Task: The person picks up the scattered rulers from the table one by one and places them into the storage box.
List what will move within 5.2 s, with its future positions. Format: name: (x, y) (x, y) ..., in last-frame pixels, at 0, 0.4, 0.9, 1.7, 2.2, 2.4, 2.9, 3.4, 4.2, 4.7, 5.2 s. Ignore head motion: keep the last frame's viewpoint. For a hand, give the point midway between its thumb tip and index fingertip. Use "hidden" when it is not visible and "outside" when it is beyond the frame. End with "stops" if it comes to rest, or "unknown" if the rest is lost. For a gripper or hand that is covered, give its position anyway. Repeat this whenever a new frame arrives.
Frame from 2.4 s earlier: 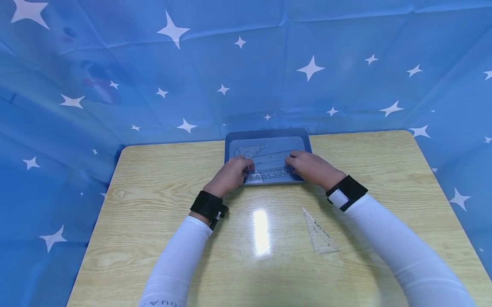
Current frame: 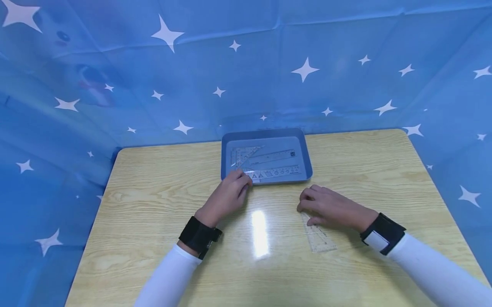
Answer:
clear narrow triangular ruler: (317, 236) (317, 235) (308, 229) (281, 216) (274, 211) (273, 209) (272, 207) stops
left hand: (249, 184) (247, 193) (247, 198) (261, 207) (267, 211) (266, 211) (263, 209) (264, 208) (265, 207) (271, 198) (267, 197)
right hand: (300, 217) (301, 221) (301, 220) (285, 209) (279, 206) (277, 205) (275, 204) (282, 204) stops

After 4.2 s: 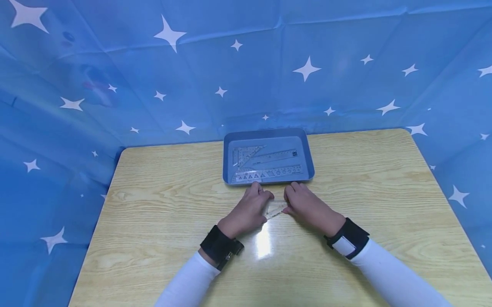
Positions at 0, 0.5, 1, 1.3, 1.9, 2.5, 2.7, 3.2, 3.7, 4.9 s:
clear narrow triangular ruler: (274, 208) (275, 206) (273, 205) (271, 200) (264, 179) (259, 161) (258, 155) (254, 145) (252, 141) (253, 146)
left hand: (267, 208) (272, 199) (269, 198) (265, 193) (257, 176) (253, 163) (250, 157) (247, 147) (246, 144) (246, 149)
right hand: (284, 205) (283, 205) (281, 205) (279, 199) (274, 177) (266, 160) (264, 154) (261, 143) (256, 140) (256, 143)

